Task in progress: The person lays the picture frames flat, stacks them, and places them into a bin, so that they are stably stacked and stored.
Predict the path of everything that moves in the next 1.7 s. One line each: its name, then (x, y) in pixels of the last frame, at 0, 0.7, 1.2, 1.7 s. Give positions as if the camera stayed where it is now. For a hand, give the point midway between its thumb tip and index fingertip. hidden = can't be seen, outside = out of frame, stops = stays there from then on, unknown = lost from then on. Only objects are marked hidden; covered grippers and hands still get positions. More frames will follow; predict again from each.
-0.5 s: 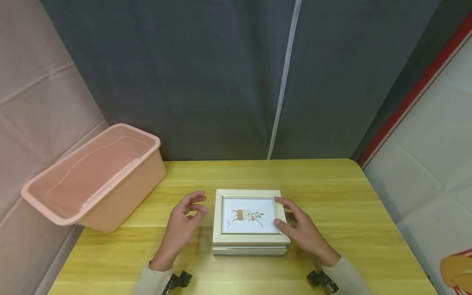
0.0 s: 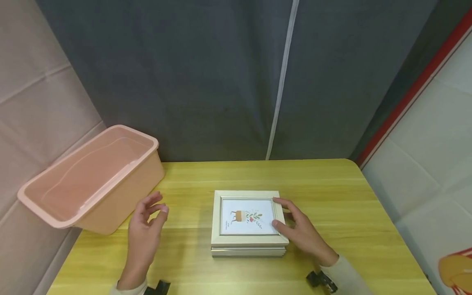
left hand: (161, 201) (79, 217) (59, 216) (53, 217)

